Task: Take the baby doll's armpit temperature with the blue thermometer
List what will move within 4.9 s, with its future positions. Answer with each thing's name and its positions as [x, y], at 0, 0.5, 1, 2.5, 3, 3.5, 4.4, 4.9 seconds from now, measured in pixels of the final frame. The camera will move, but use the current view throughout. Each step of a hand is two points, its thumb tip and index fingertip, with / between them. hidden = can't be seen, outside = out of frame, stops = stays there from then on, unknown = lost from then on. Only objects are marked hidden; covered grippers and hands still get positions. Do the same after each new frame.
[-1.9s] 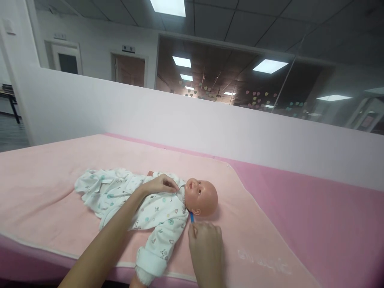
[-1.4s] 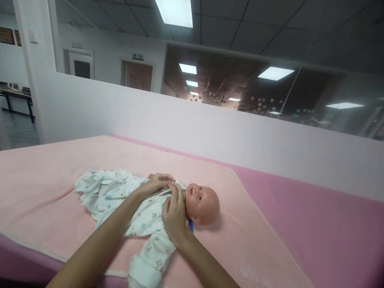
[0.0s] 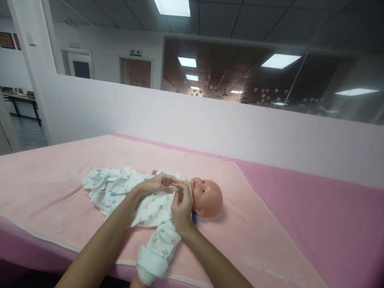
left hand: [174, 192]/[181, 183] [173, 190]/[181, 181] [174, 187]/[182, 179] [153, 200]/[159, 193] [153, 197]/[159, 193] [149, 196]/[153, 196] [144, 196]/[148, 188] [139, 199]/[146, 190]
right hand: [179, 189]/[174, 186] [180, 190]/[175, 185] [179, 193]/[173, 187] [162, 194]/[161, 195] [163, 193]/[158, 194] [163, 190]/[158, 189] [158, 196]/[150, 194] [147, 193]/[147, 195]

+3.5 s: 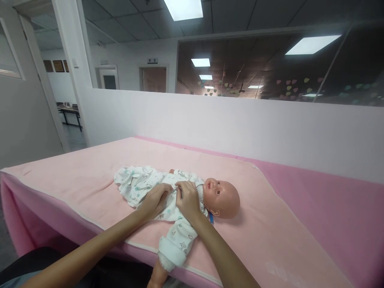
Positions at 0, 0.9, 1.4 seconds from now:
left hand: [167, 193]/[171, 193] [163, 193]/[166, 185] [158, 195]/[165, 188]
right hand: [179, 188]/[175, 187] [175, 194]/[168, 192] [165, 190]/[165, 193]

